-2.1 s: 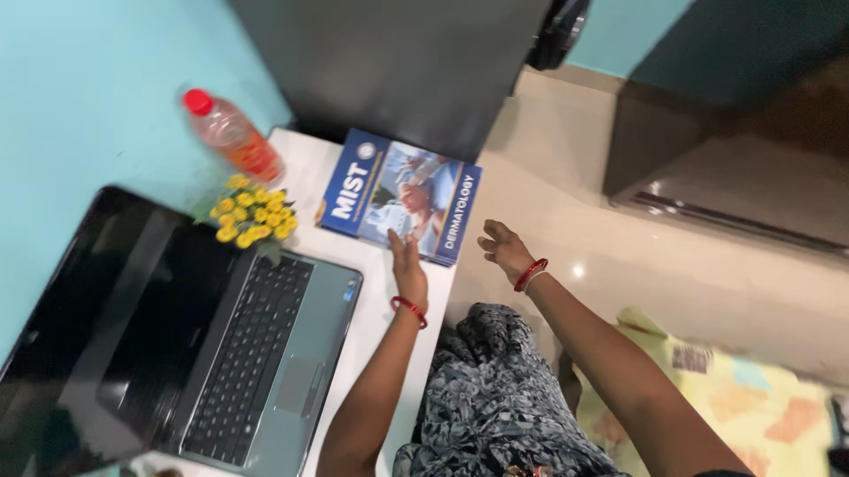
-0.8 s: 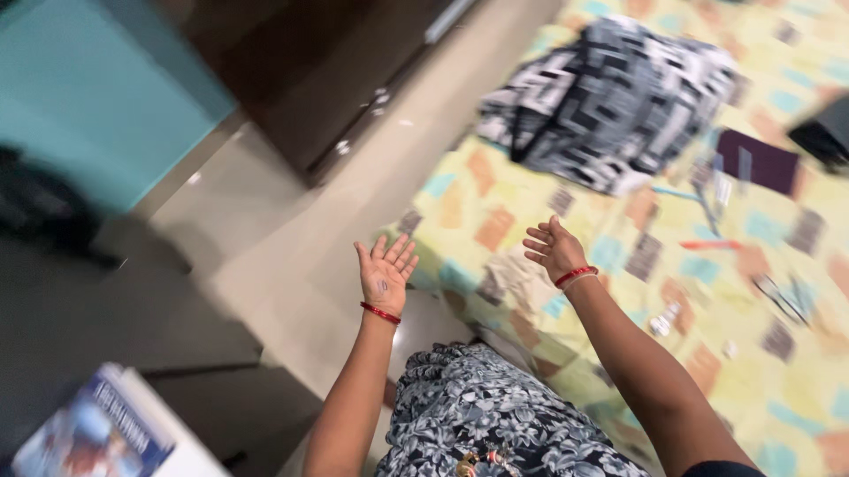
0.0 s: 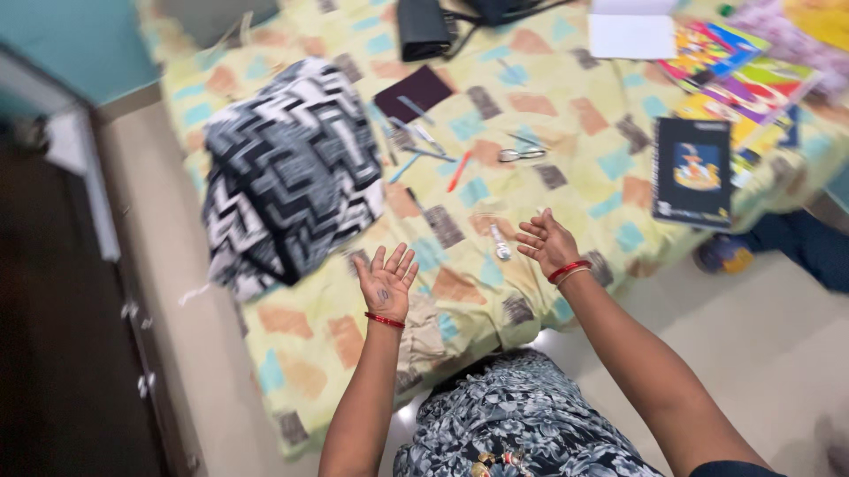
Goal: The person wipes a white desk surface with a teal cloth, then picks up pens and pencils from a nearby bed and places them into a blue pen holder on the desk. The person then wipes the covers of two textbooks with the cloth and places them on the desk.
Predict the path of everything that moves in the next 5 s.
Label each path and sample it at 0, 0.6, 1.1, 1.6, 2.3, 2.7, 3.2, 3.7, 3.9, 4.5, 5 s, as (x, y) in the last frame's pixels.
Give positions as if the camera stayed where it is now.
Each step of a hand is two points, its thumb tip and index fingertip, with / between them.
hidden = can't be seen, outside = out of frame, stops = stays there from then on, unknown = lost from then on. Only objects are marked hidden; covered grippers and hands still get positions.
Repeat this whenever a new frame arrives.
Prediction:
blue MIST ENT textbook: (791, 127) (791, 127) (791, 127) (791, 127) (791, 127) (791, 127) (791, 127) (754, 125) (755, 123) (803, 77) outside
left hand: (354, 258)/(384, 245) (507, 186)/(533, 193) (631, 160)/(646, 175) (707, 132)/(717, 153) (720, 94)/(719, 121) (736, 84)/(729, 113) (741, 108)/(723, 133) (740, 112)/(724, 136) (746, 106)/(730, 130) (750, 96)/(730, 124) (786, 85)/(760, 101)
right hand: (549, 211)/(531, 222) (684, 237)/(654, 239) (796, 231)/(752, 230) outside/(804, 212) (816, 128)/(782, 139) (790, 124)/(763, 138) (764, 148)/(751, 157) (749, 146)/(746, 153) (746, 146)/(743, 148) (804, 105)/(805, 106) outside

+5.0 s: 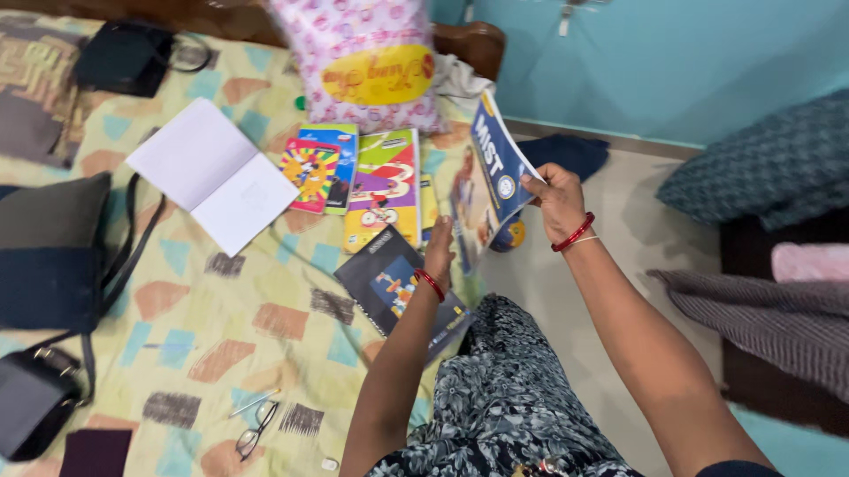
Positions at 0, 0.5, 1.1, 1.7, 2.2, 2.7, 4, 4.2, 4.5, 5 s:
blue MIST ENT textbook: (491, 183) (569, 280) (714, 417) (809, 471) outside outside outside outside outside outside
left hand: (445, 219)/(440, 216) (485, 242)/(488, 241) (623, 340)/(615, 346) (705, 392)/(701, 405) outside outside outside outside outside outside
right hand: (522, 178)/(528, 184) (639, 253)/(636, 260) outside outside outside outside outside outside outside outside

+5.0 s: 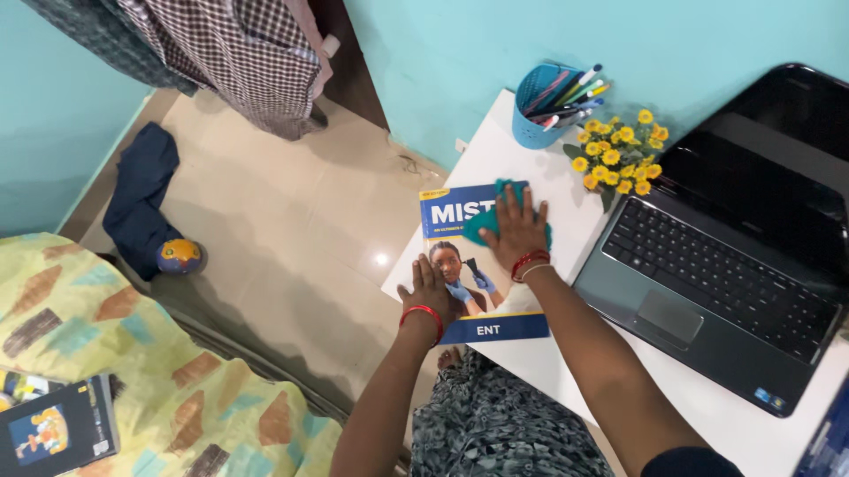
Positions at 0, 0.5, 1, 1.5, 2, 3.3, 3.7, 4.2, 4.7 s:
blue MIST ENT textbook: (483, 262) (481, 261) (475, 272) (483, 263) (483, 256) (489, 252) (490, 252) (499, 257) (510, 261)
teal cloth: (504, 220) (481, 211) (436, 223) (461, 260) (469, 236) (512, 227) (526, 270) (501, 246) (478, 273)
left hand: (462, 309)/(434, 262) (456, 308)/(433, 260) (447, 312)/(426, 267) (459, 314)/(419, 256) (453, 313)/(431, 260) (459, 331)/(444, 266) (458, 330)/(445, 264) (456, 335)/(450, 266) (465, 336)/(441, 258)
right hand: (482, 228)/(501, 195) (449, 213)/(471, 185) (415, 241)/(410, 210) (443, 295)/(427, 264) (441, 243)/(446, 210) (489, 236)/(512, 200) (503, 281)/(528, 250) (477, 254)/(500, 216) (455, 302)/(450, 265)

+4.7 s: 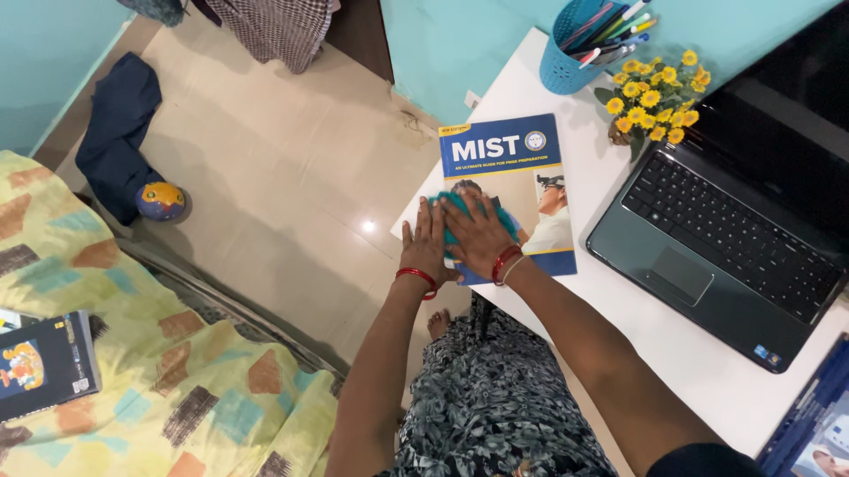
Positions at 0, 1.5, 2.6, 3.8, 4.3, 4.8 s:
blue MIST ENT textbook: (508, 200) (502, 196) (494, 229) (511, 112) (511, 112) hidden
teal cloth: (474, 219) (525, 235) (498, 264) (547, 172) hidden hidden
left hand: (461, 282)/(435, 203) (461, 287)/(457, 209) (463, 271)/(453, 218) outside outside outside
right hand: (451, 248)/(444, 209) (496, 242)/(516, 208) (480, 257)/(498, 220) outside outside outside

